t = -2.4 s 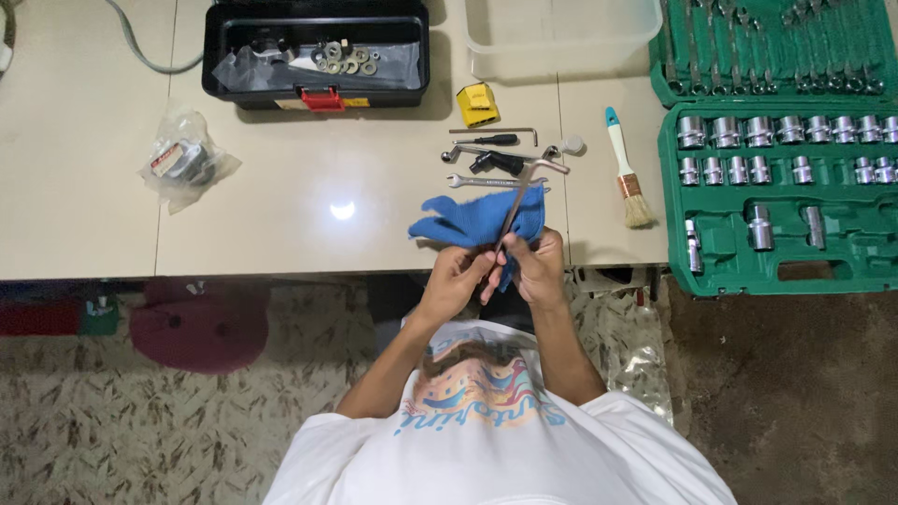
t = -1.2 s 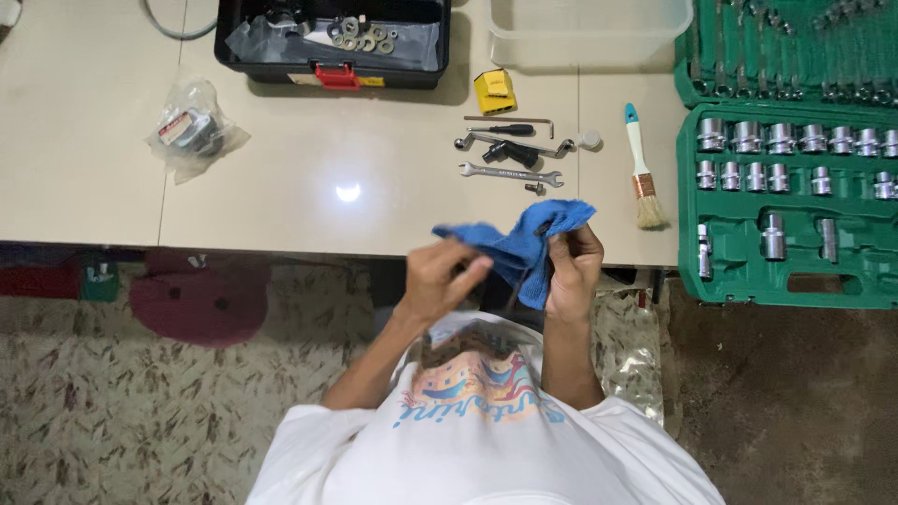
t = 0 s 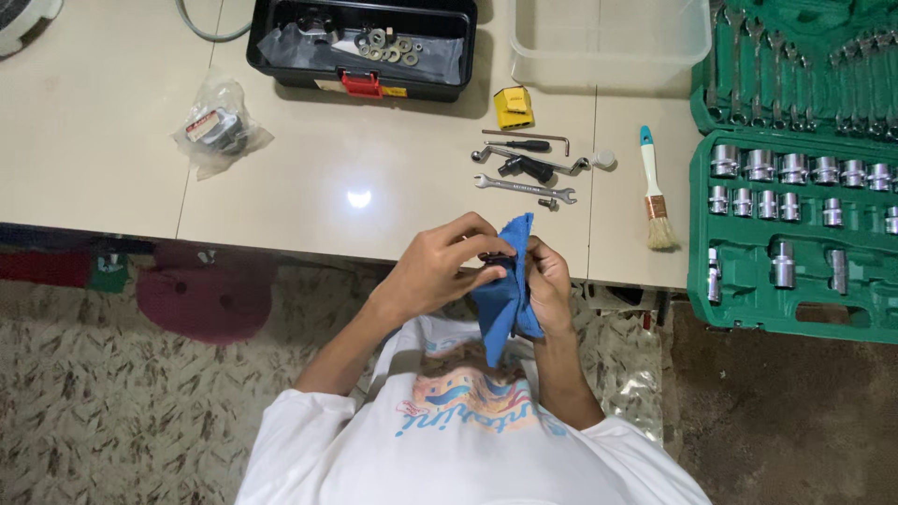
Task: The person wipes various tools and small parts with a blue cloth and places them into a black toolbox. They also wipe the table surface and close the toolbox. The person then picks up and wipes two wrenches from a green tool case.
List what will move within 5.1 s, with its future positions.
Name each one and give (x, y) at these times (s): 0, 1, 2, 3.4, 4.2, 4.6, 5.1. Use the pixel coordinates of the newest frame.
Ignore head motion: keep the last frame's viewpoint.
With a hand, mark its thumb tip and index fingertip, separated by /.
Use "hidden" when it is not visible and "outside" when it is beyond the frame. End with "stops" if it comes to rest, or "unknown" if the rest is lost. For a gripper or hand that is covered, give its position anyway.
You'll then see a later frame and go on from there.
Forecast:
blue cloth: (505, 292) (574, 292) (618, 278) (575, 241) (560, 245) (538, 256) (541, 237)
thin hex key: (528, 135) (528, 135) (528, 135) (572, 212) hidden hidden (504, 239)
right hand: (520, 256)/(512, 251) (589, 256)/(580, 240) (654, 276)/(637, 248) (588, 231)/(570, 206) (572, 250)/(565, 229) (561, 263)/(541, 260) (545, 251)/(541, 239)

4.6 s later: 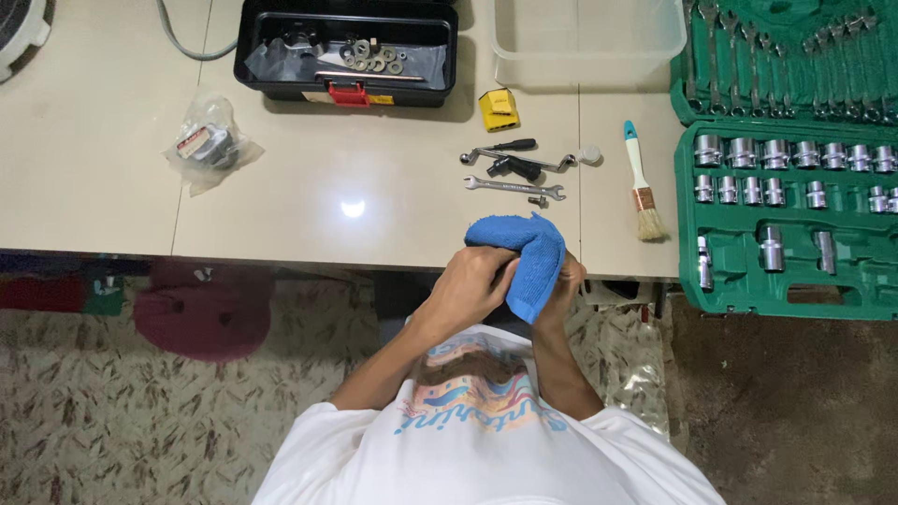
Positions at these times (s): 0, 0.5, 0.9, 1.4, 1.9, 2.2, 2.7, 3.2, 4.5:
blue cloth: (528, 255) (530, 236) (501, 265) (539, 264) (589, 260) (592, 256) (578, 251) stops
thin hex key: hidden (491, 240) (478, 224) (377, 130) (383, 56) (378, 63) (387, 64) stops
offset ring wrench: (518, 159) (518, 159) (518, 159) (518, 159) (518, 159) (518, 159) (518, 159) (518, 159) (514, 139)
left hand: (518, 264)/(514, 261) (476, 224)/(485, 223) (453, 234)/(455, 207) (402, 106)/(401, 111) (346, 29)/(344, 26) (339, 31)/(337, 32) (237, 94)/(220, 77) (257, 150)/(207, 111) (470, 132)/(463, 130)
right hand: (550, 261)/(531, 259) (534, 250)/(529, 239) (503, 254)/(500, 253) (548, 232)/(532, 234) (610, 238)/(587, 240) (616, 234)/(590, 236) (607, 235)/(585, 228) (605, 237)/(582, 223) (613, 243)/(589, 222)

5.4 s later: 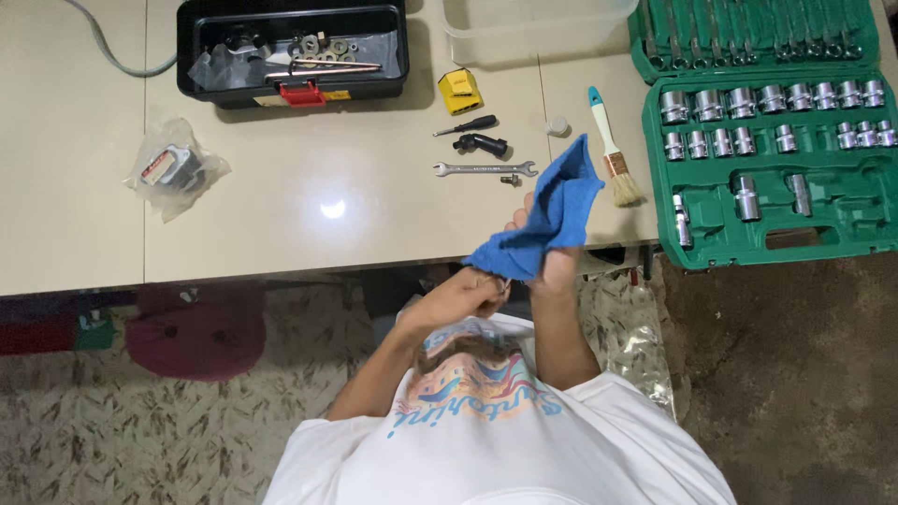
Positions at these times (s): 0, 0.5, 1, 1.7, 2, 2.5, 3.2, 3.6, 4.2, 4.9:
blue cloth: (550, 217) (550, 210) (582, 205) (467, 269) (460, 281) (493, 237) (563, 214) (542, 225) (617, 232) (606, 234)
offset ring wrench: (505, 279) (511, 277) (486, 228) (444, 235) (433, 237) (450, 248) (383, 125) (326, 48) (330, 63) (330, 63)
left hand: (503, 289)/(488, 305) (503, 292)/(489, 296) (476, 285)/(471, 297) (448, 246)/(448, 224) (431, 238)/(428, 223) (434, 268)/(425, 250) (349, 141)/(347, 135) (323, 49)/(329, 43) (334, 34)/(340, 29) (460, 182)/(462, 169)
right hand: (569, 205)/(547, 207) (588, 196)/(570, 185) (610, 188)/(585, 166) (482, 253)/(472, 264) (467, 276)/(459, 275) (499, 224)/(500, 241) (585, 209)/(563, 191) (579, 213)/(544, 194) (635, 219)/(611, 196) (626, 220)/(607, 201)

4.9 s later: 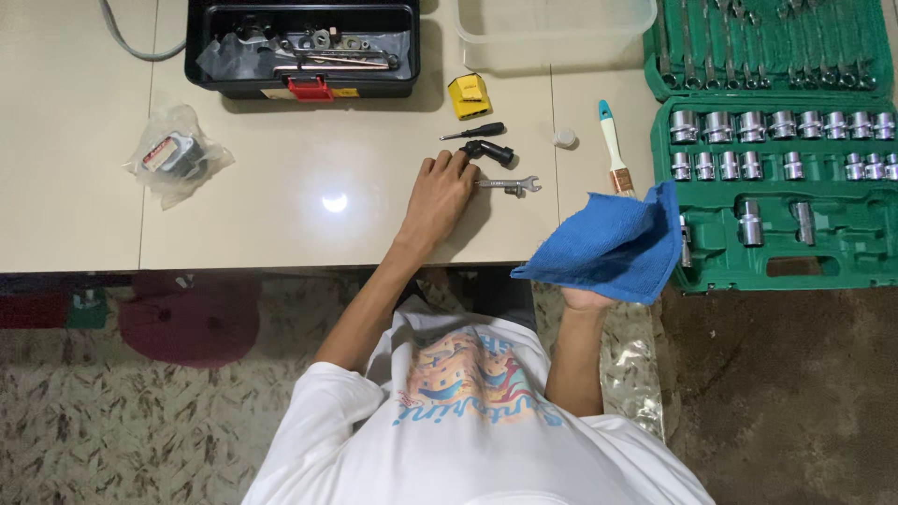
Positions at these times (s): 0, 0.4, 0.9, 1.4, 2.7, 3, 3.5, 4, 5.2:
blue cloth: (612, 247) (600, 249) (541, 247) (501, 279) (469, 308) (459, 317) (481, 297) (556, 269) (563, 279)
open-end wrench: (497, 184) (496, 177) (523, 220) (470, 279) (440, 287) (449, 305) (449, 284) (322, 15) (339, 80)
left hand: (467, 187)/(470, 174) (462, 181)/(466, 166) (490, 244)/(491, 233) (464, 289)/(461, 279) (427, 285)/(423, 271) (452, 308)/(450, 297) (437, 287)/(445, 259) (290, 21)/(286, 24) (412, 130)/(422, 121)
right hand: (633, 235)/(615, 214) (622, 236)/(605, 217) (557, 246)/(540, 233) (514, 278)/(492, 288) (467, 301)/(471, 307) (459, 312)/(458, 305) (484, 289)/(484, 295) (578, 265)/(563, 281) (617, 264)/(587, 248)

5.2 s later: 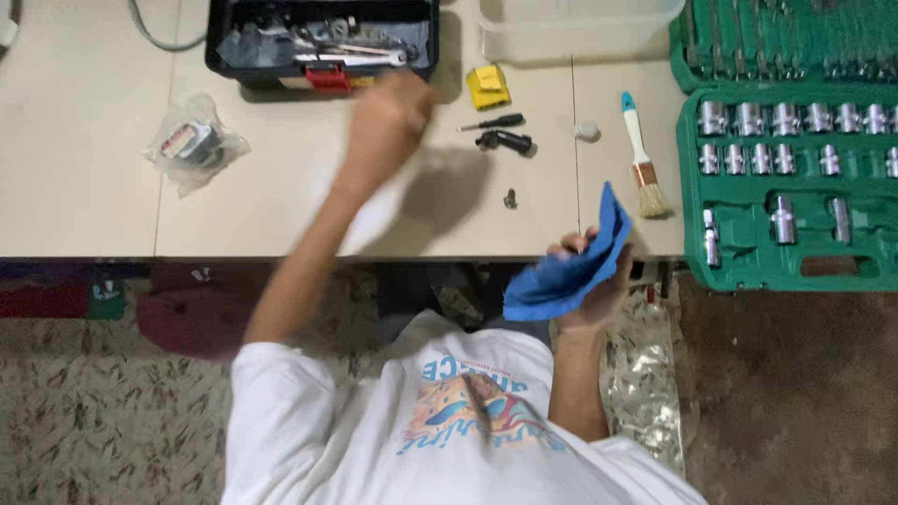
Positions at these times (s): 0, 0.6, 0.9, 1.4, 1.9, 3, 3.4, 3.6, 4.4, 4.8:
blue cloth: (572, 269) (572, 261) (531, 247) (516, 246) (545, 256) (560, 257) (552, 257) (551, 267) (531, 291) (518, 277)
small metal bolt: (509, 198) (510, 217) hidden hidden hidden hidden hidden hidden hidden hidden
black-handled screwdriver: (497, 122) (497, 122) (497, 122) (497, 122) (497, 122) (487, 125) (542, 235) (559, 241) (485, 276) (510, 243)
left hand: (422, 114)/(432, 104) (509, 234)/(517, 204) (517, 273)/(536, 245) (504, 274)/(523, 260) (416, 99)/(411, 80) (458, 130)/(458, 124) (498, 243)/(501, 235) (517, 277)/(514, 267) (492, 288)/(493, 262) (487, 284)/(483, 263)
right hand: (629, 254)/(598, 238) (591, 250)/(576, 232) (537, 256)/(523, 249) (524, 262)/(520, 257) (598, 240)/(573, 218) (597, 249)/(574, 222) (570, 247)/(547, 223) (556, 249)/(535, 227) (537, 266)/(517, 242) (517, 247)/(493, 234)

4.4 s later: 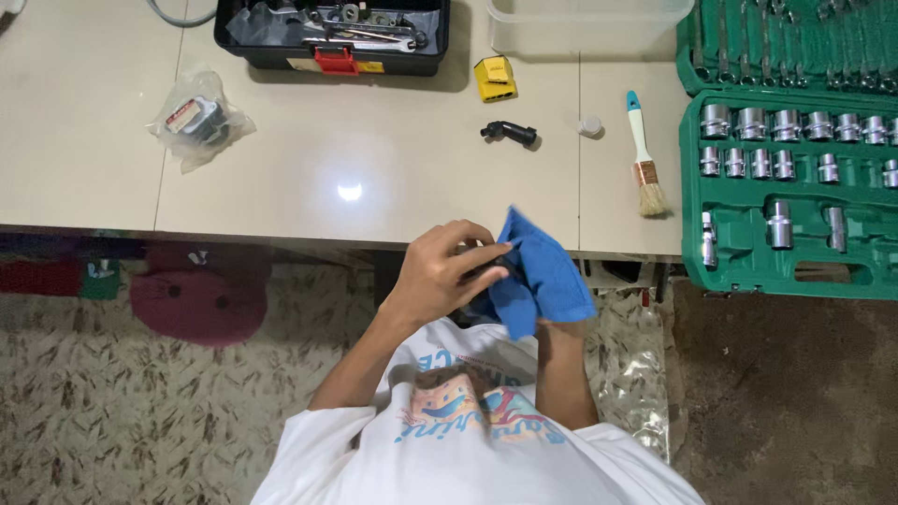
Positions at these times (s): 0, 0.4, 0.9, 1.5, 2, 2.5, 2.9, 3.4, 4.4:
blue cloth: (539, 278) (525, 264) (596, 249) (569, 257) (568, 254) (599, 246) (536, 272) (555, 262) (583, 278)
black-handled screwdriver: (494, 261) (520, 229) (417, 153) (349, 24) hidden hidden hidden hidden hidden
black spark plug cap: (509, 132) (509, 132) (509, 132) (509, 132) (516, 126) (524, 178) (516, 240) (512, 233) outside
left hand: (502, 271)/(505, 244) (497, 268)/(494, 246) (394, 172)/(393, 153) (342, 23)/(341, 10) (484, 130)/(488, 107) (511, 185)/(523, 161) (522, 249)/(532, 218) (506, 244)/(503, 207) (360, 6)/outside
right hand: (545, 253)/(526, 230) (525, 235)/(502, 221) (619, 213)/(593, 194) (608, 234)/(585, 218) (605, 232)/(584, 214) (616, 241)/(610, 217) (536, 256)/(532, 234) (555, 241)/(545, 234) (595, 236)/(574, 219)

